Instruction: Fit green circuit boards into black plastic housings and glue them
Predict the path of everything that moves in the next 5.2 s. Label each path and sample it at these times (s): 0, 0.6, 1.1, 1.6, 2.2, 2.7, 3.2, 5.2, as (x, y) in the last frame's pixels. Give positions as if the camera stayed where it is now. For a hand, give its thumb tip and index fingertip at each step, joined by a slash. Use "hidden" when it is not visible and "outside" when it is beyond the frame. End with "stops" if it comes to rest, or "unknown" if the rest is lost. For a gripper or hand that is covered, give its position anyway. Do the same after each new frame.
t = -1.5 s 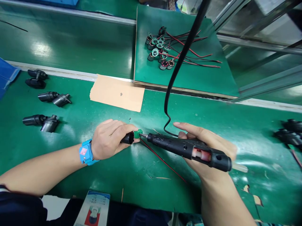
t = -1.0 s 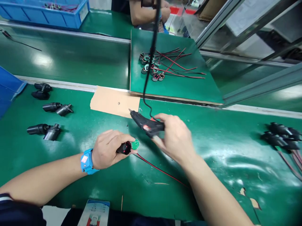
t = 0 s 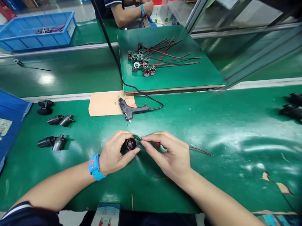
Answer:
green circuit board with coil and wires: (137, 137) (134, 140) (134, 142) (134, 144) (133, 143) (134, 144) (136, 142) hidden
black plastic housing: (67, 120) (67, 120) (67, 120) (67, 120) (67, 120) (67, 120) (67, 120) (125, 140)
green circuit board with coil and wires: (136, 65) (136, 65) (136, 65) (136, 65) (136, 65) (136, 65) (136, 65) (190, 143)
left hand: (138, 148)/(136, 139) (137, 147)/(138, 135) (137, 149)/(141, 138) (136, 144)/(138, 139) (137, 152)/(144, 141) (138, 151)/(144, 143) (136, 149)/(137, 130) (128, 148)/(132, 137)
right hand: (144, 141)/(142, 140) (148, 149)/(138, 142) (144, 151)/(138, 146) (145, 147)/(142, 145) (139, 150)/(136, 143) (140, 149)/(136, 146) (137, 151)/(136, 141) (169, 145)/(171, 127)

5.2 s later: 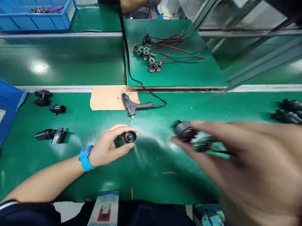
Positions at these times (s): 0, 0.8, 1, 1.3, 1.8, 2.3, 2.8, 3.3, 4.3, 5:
black hot glue gun: (132, 105) (132, 105) (132, 105) (132, 105) (132, 105) (132, 105) (132, 105) (132, 105) (162, 122) (165, 141)
black plastic housing: (129, 136) (134, 146) (137, 148) (138, 147) (136, 146) (139, 147) (127, 141) (122, 141) (115, 135) (119, 139)
green circuit board with coil and wires: (201, 142) (146, 148) (146, 142) (147, 143) (143, 143) (146, 146) (137, 137) (134, 137) (124, 131) (124, 133)
left hand: (133, 144)/(137, 133) (141, 157)/(139, 144) (142, 160)/(142, 146) (141, 159)/(144, 146) (139, 153)/(143, 141) (140, 153)/(145, 143) (135, 142)/(134, 132) (135, 144)/(131, 134) (128, 136)/(123, 128) (128, 138)/(123, 131)
right hand: (176, 143)/(182, 125) (143, 153)/(141, 138) (150, 143)/(148, 141) (150, 143)/(148, 143) (143, 148)/(137, 132) (140, 152)/(135, 134) (139, 141)/(137, 141) (137, 146)/(134, 147) (156, 123)/(159, 108) (165, 129)/(158, 119)

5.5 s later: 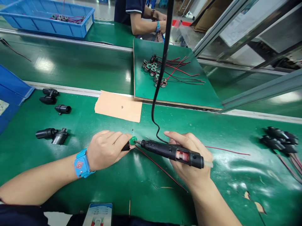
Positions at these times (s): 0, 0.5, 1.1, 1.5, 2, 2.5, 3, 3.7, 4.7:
black hot glue gun: (171, 152) (147, 123) (136, 113) stops
black plastic housing: (126, 146) (127, 151) (126, 149) (138, 147) (139, 150) (136, 146) (139, 145) (133, 146) (140, 157)
green circuit board with coil and wires: (133, 141) (135, 145) (136, 144) (139, 143) (139, 146) (137, 145) (137, 145) (132, 148) (141, 160)
left hand: (134, 145)/(129, 139) (134, 150)/(131, 142) (137, 152)/(135, 139) (134, 153)/(141, 145) (136, 155)/(139, 146) (137, 153)/(140, 139) (137, 148)/(142, 142) (134, 152)/(136, 144) (142, 163)/(136, 134)
right hand: (170, 140)/(164, 134) (148, 129)/(147, 118) (141, 151)/(137, 150) (145, 149)/(141, 145) (145, 150)/(139, 147) (150, 152)/(141, 147) (150, 155)/(140, 147) (141, 154)/(139, 153) (173, 140)/(168, 146)

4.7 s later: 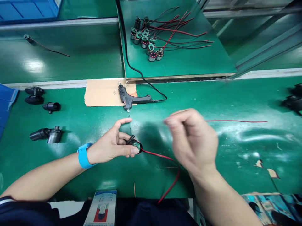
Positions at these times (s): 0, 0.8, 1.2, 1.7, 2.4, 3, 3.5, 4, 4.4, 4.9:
black plastic housing: (190, 118) (190, 118) (190, 118) (190, 118) (192, 112) (231, 98) stops
black plastic housing: (134, 145) (135, 150) (133, 143) (169, 136) (186, 122) (222, 101) stops
green circuit board with coil and wires: (137, 147) (138, 152) (135, 145) (178, 141) hidden hidden hidden hidden hidden hidden
black plastic housing: (35, 91) (35, 91) (35, 91) (35, 91) (35, 91) (35, 91) (35, 91) (39, 98) (69, 107) (134, 138)
green circuit board with coil and wires: hidden hidden hidden hidden hidden hidden hidden (166, 123) (155, 133) (160, 130)
left hand: (139, 150)/(132, 121) (140, 153)/(133, 120) (137, 148)/(128, 115) (182, 149)/(171, 116) (166, 158)/(153, 158) (137, 152)/(129, 158) (143, 162)/(138, 149) (14, 86)/(39, 88) (73, 118)/(70, 107) (145, 152)/(143, 133)
right hand: (170, 120)/(165, 129) (167, 128)/(163, 129) (176, 169)/(173, 142) (211, 149)/(205, 148) (190, 127)/(195, 120) (167, 63)/(166, 57) (146, 43)/(155, 43) (162, 128)/(166, 118) (153, 137)/(151, 125) (154, 136)/(153, 129)

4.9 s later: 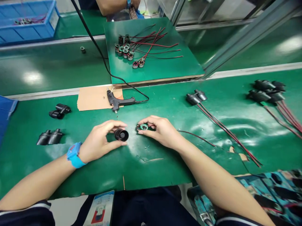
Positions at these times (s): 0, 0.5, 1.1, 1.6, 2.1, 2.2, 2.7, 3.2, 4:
black plastic housing: (121, 135) (124, 138) (127, 139) (129, 140) (125, 139) (127, 139) (130, 141) (117, 129) (113, 137)
green circuit board with coil and wires: (143, 127) (143, 132) (135, 138) (135, 135) (133, 138) (131, 136) (135, 140) (123, 127) (123, 133)
left hand: (127, 144)/(126, 129) (132, 146)/(124, 135) (131, 144)/(130, 136) (133, 147)/(130, 136) (133, 146)/(130, 135) (134, 145)/(130, 136) (132, 142)/(132, 137) (123, 133)/(123, 122) (125, 137)/(120, 129)
right hand: (138, 132)/(138, 126) (133, 137)/(134, 126) (132, 143)/(129, 130) (137, 135)/(134, 134) (137, 138)/(130, 129) (136, 140)/(129, 130) (133, 144)/(128, 129) (130, 132)/(130, 129) (128, 134)/(132, 130)

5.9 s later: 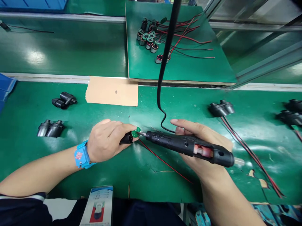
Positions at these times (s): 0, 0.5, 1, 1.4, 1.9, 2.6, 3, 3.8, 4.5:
black hot glue gun: (188, 146) (177, 147) (132, 101) stops
black plastic housing: (127, 138) (125, 137) (124, 142) (122, 134) (128, 135) (135, 138) (137, 135) (132, 135) (132, 136)
green circuit board with coil and wires: (136, 132) (134, 130) (136, 138) (135, 131) (140, 132) (141, 131) (142, 134) (135, 135) (134, 137)
left hand: (138, 140)/(133, 128) (136, 137)/(133, 127) (139, 145)/(135, 134) (138, 137)/(133, 126) (137, 144)/(136, 141) (138, 145)/(139, 121) (139, 142)/(144, 130) (137, 138)/(142, 134) (135, 138)/(139, 132)
right hand: (179, 132)/(171, 124) (176, 135)/(170, 122) (140, 108)/(137, 95) (146, 140)/(138, 134) (145, 137)/(145, 137) (145, 137)/(146, 134) (154, 137)/(147, 135) (147, 146)/(136, 140) (139, 145)/(139, 147)

